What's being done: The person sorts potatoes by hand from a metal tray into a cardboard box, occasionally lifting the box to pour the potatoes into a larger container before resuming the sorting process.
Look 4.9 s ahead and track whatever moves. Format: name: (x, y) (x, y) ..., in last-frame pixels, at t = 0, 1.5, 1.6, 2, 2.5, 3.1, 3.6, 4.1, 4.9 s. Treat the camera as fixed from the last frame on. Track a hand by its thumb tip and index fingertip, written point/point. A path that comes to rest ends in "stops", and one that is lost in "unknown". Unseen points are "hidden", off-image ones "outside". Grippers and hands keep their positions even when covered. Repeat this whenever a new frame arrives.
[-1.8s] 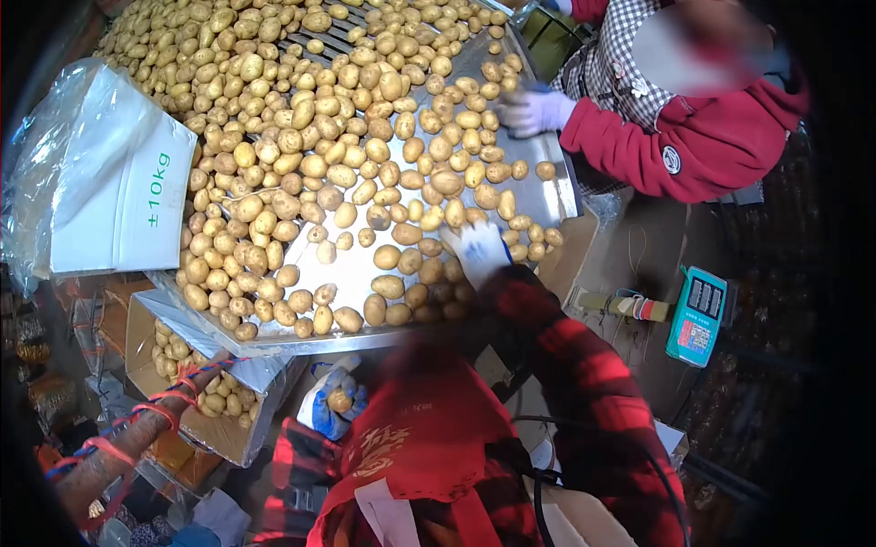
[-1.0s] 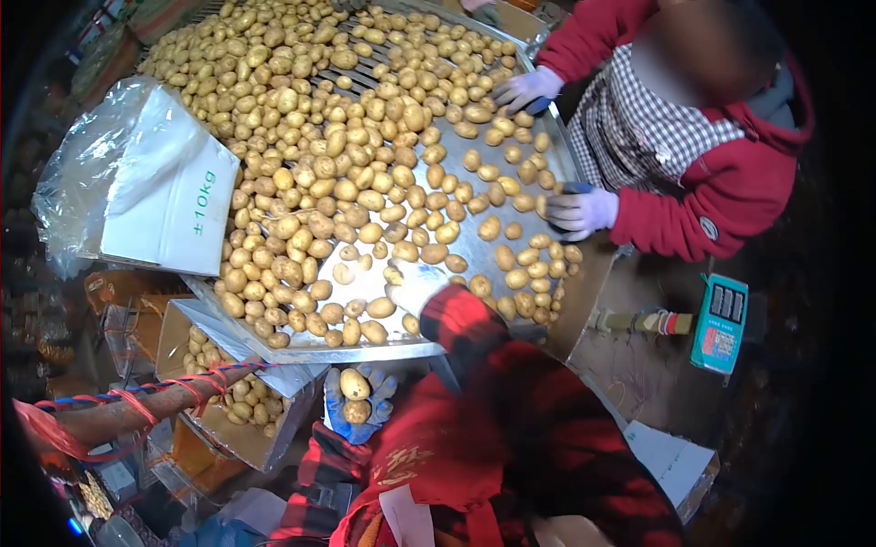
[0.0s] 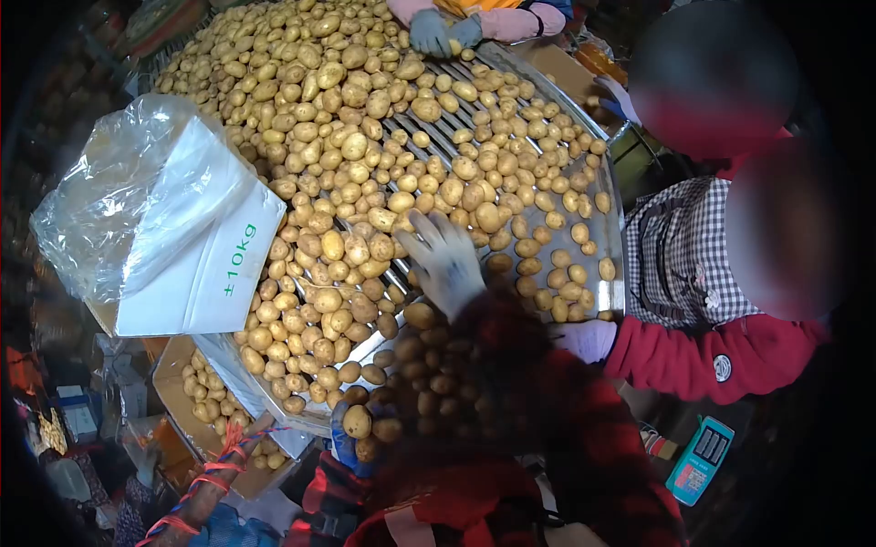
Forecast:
white cardboard box with plastic liner: (164, 226) (164, 226) (164, 226) (164, 226) (140, 225) (182, 184) (188, 207) (194, 219) (208, 223)
handful of potatoes: (367, 428) (345, 401) (349, 413) (354, 458) (332, 495) (71, 395) (128, 271) (163, 272) (196, 264)
left hand: (351, 395)/(367, 397) (344, 413)/(356, 381) (335, 414)/(355, 387) (328, 447)/(350, 429) (315, 485)/(336, 463) unknown
right hand: (420, 262)/(405, 235) (373, 265)/(375, 239) (375, 230)/(378, 207) (361, 246)/(352, 222) (168, 280)/(138, 251) (261, 383)/(247, 369) (259, 363)/(236, 329) (251, 361)/(209, 306) (312, 221)/(325, 205)

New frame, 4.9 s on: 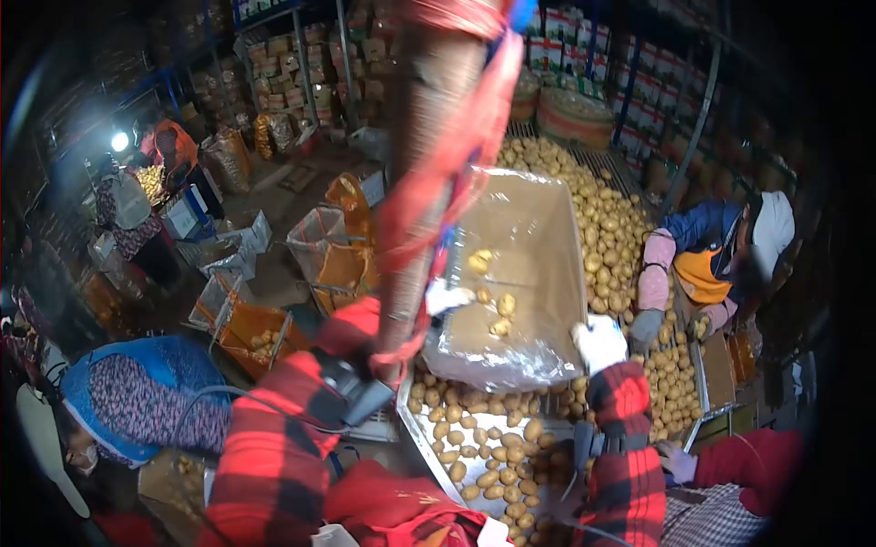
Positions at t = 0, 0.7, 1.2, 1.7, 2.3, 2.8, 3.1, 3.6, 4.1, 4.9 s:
white cardboard box with plastic liner: (506, 280) (323, 245) (345, 381) (336, 357) (336, 357) (349, 374) stops
handful of potatoes: (490, 290) (311, 247) (356, 389) (355, 371) (355, 371) (359, 384) hidden hidden hidden hidden
yellow potato: hidden hidden hidden (319, 383) (300, 343) hidden hidden hidden hidden hidden
left hand: (440, 318)/(457, 292) (255, 263)/(255, 242) (295, 399)/(290, 378) (320, 369)/(335, 362) (301, 328)/(316, 330) (339, 282)/(357, 284) (354, 389)/(368, 396) (445, 441)/(457, 437) (448, 442)/(460, 434) (465, 456)/(476, 464)
right hand: (578, 326)/(579, 325) (360, 295)/(370, 294) (446, 410)/(452, 409) (323, 366)/(326, 364) (364, 418)/(377, 407) (388, 419)/(394, 412) (364, 423)/(368, 414) (449, 479)/(462, 455) (526, 443)/(539, 424) (526, 454)/(534, 444)

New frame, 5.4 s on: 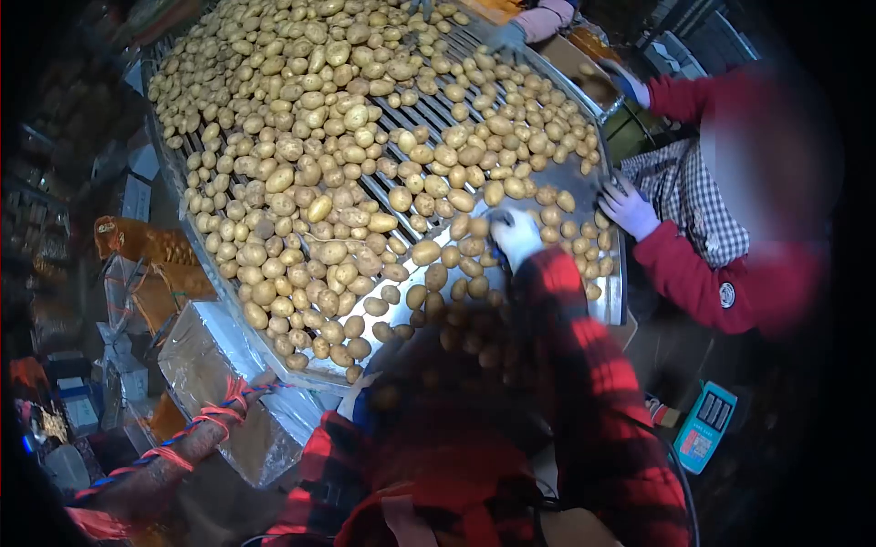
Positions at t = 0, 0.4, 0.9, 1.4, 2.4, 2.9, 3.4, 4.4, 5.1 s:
handful of potatoes: (386, 398) (393, 371) (391, 391) (386, 374) hidden hidden hidden hidden hidden
handful of potatoes: hidden hidden hidden hidden hidden (371, 381) (388, 344) (338, 315) (348, 364)
left hand: (413, 383)/(414, 356) (400, 369)/(408, 350) (407, 394)/(405, 368) (399, 377)/(405, 355) (252, 451)/(266, 437) (368, 354)/(381, 341) (382, 327)/(392, 311) (321, 301)/(340, 279) (359, 351)/(362, 338)
right hand: (492, 224)/(483, 220) (422, 230)/(423, 208) (452, 251)/(448, 221) (420, 253)/(414, 244) (387, 194)/(382, 187) (438, 253)/(429, 226) (426, 248)/(426, 233) (372, 138)/(376, 132) (305, 115)/(303, 104)

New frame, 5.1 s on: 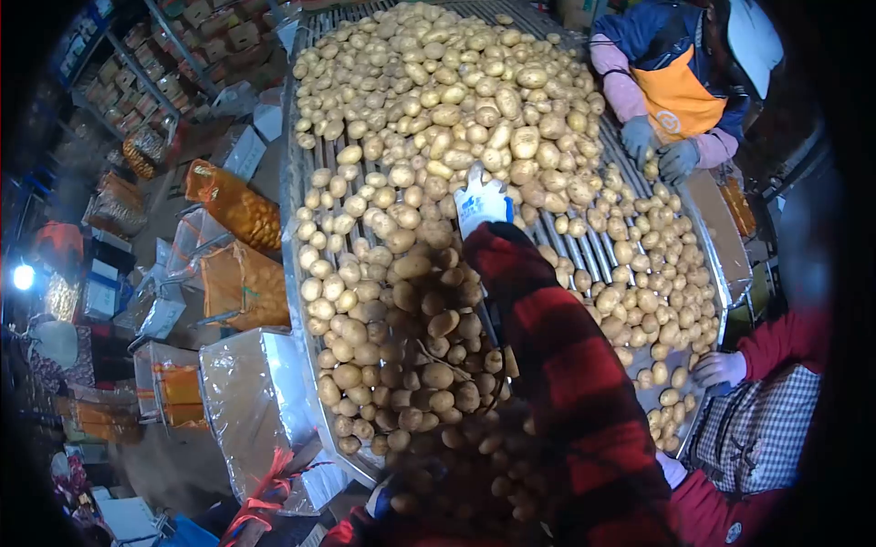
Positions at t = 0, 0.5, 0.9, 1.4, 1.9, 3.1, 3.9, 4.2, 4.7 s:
handful of potatoes: (407, 492) (404, 491) outside hidden hidden hidden hidden hidden hidden
handful of potatoes: hidden hidden hidden hidden hidden hidden (392, 515) (406, 508) (321, 535)
left hand: (422, 488)/(430, 474) (418, 478)/(433, 457) (343, 541)/(366, 535) (255, 480)/(263, 471) (373, 390)/(345, 359) (399, 515)/(408, 500) (409, 520)/(425, 493) (423, 518)/(440, 504) (342, 541)/(347, 519)
right hand: (468, 204)/(469, 186) (506, 311)/(505, 285) outside (308, 529)/(299, 501) (404, 378)/(409, 348) (491, 497)/(498, 476) (487, 439)/(500, 422) (454, 470)/(457, 444) (391, 545)/(378, 527)

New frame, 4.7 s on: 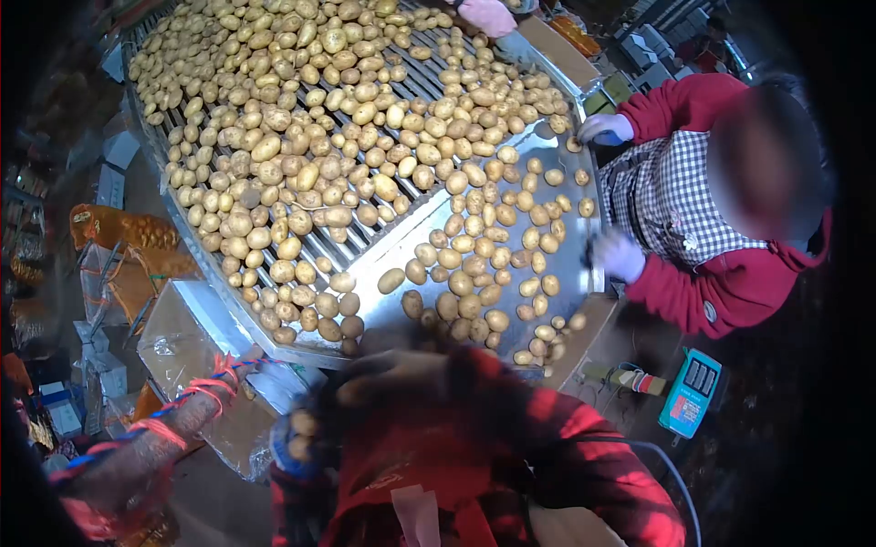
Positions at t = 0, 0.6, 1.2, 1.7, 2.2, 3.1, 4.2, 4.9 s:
handful of small potatoes: hidden hidden hidden hidden hidden hidden (323, 361) (330, 328)
left hand: (323, 428)/(315, 402) (299, 426)/(290, 408) (391, 363)/(395, 346) (356, 404)/(353, 380) (324, 424)/(328, 413) (318, 404)/(329, 386) (311, 347)/(335, 334) (312, 310)/(332, 296)
right hand: (353, 383)/(338, 382) (403, 383)/(384, 363) (435, 256)/(437, 251) (401, 339)/(390, 317) (292, 321)/(273, 300) (328, 361)/(317, 347) (378, 287)/(366, 268) (381, 238)/(372, 213)

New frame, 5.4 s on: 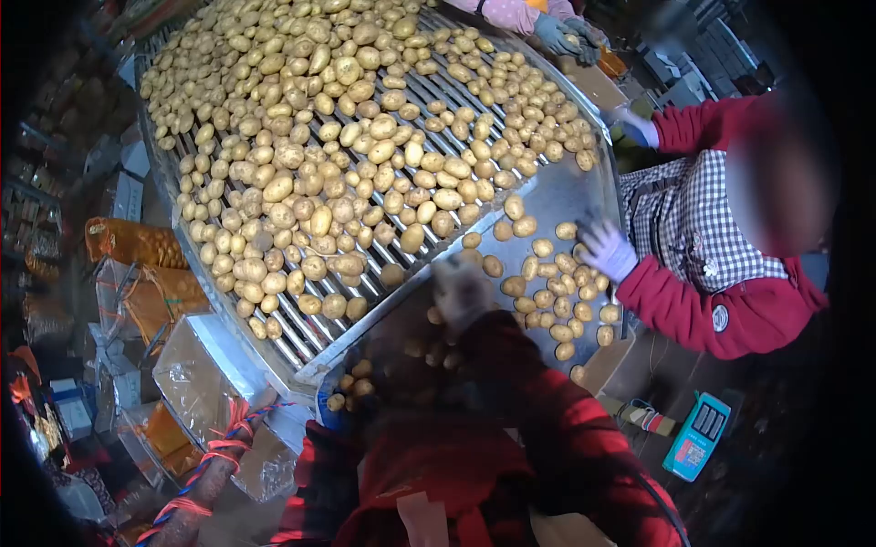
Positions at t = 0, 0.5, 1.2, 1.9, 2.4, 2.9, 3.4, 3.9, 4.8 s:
handful of small potatoes: (350, 387) (363, 399) (239, 533) (168, 505) hidden hidden hidden hidden hidden
left hand: (352, 369)/(356, 361) (364, 405)/(369, 373) (228, 526)/(230, 530) (161, 506)/(156, 498) (171, 465)/(176, 452) (308, 495)/(292, 478) (360, 466)/(359, 447) (361, 458)/(365, 438) (346, 473)/(347, 456)
right hand: (439, 278)/(439, 268) (450, 263)/(447, 262) (180, 501)/(180, 497) (270, 496)/(263, 487) (313, 505)/(310, 486) (294, 405)/(296, 390) (443, 338)/(432, 311) (454, 410)/(447, 385) (400, 411)/(390, 390)

